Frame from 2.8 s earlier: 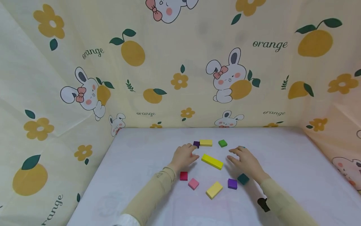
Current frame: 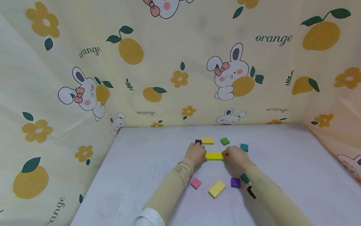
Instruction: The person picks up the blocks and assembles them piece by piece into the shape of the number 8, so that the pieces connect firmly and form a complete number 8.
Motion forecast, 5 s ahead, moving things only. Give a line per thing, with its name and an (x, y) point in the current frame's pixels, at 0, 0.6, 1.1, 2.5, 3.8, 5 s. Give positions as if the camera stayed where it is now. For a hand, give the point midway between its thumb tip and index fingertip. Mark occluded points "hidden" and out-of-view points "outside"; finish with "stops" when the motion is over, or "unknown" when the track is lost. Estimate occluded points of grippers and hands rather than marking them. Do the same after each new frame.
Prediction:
bright purple square block: (235, 183) (235, 183) (235, 183) (228, 165) (228, 162) (229, 162)
left hand: (209, 157) (209, 157) (210, 157) (209, 156) (206, 156) (198, 181)
right hand: (226, 156) (226, 156) (234, 174) (232, 167) (232, 162) (232, 163)

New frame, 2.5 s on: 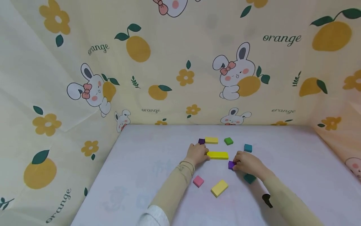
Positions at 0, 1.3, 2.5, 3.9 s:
pink square block: (198, 181) (198, 181) (199, 181) (203, 171)
left hand: (213, 156) (210, 155) (201, 180) (205, 171)

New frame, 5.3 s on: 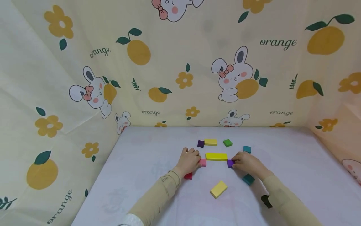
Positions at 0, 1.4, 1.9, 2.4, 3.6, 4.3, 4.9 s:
teal square block: (248, 180) (248, 180) (248, 180) (247, 177) (231, 172) stops
left hand: (204, 162) (205, 162) (205, 161) (204, 162) (204, 162) (200, 166) (190, 174)
right hand: (235, 164) (241, 164) (254, 175) (251, 178) (236, 176) stops

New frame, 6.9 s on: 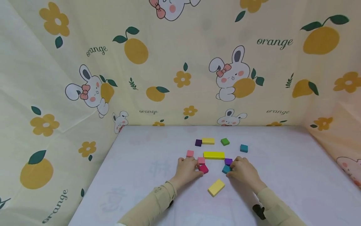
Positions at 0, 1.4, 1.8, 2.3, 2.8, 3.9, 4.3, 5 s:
pale yellow rectangular block: (216, 187) (216, 187) (216, 187) (217, 181) (217, 176) stops
right hand: (232, 173) (228, 175) (219, 187) (222, 181) (221, 176) (220, 175) (219, 174) (225, 156)

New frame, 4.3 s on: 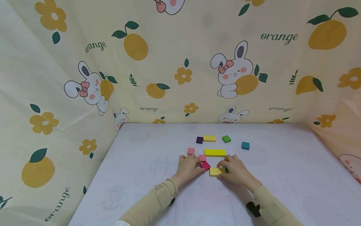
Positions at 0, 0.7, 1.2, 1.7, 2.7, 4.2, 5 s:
green square block: (226, 139) (226, 139) (226, 139) (226, 139) (226, 141) (226, 147) (226, 147)
left hand: (206, 168) (206, 168) (206, 169) (205, 169) (206, 169) (205, 169) (196, 160)
right hand: (221, 172) (226, 154) (228, 141) (232, 135) (231, 140) (231, 146) (231, 146)

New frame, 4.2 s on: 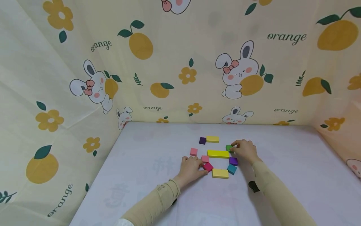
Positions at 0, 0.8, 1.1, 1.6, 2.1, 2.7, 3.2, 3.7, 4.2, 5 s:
pink square block: (193, 152) (193, 152) (194, 152) (195, 151) (201, 150) (204, 148) stops
left hand: (208, 170) (199, 161) (197, 152) (196, 150) (203, 150) (206, 148) stops

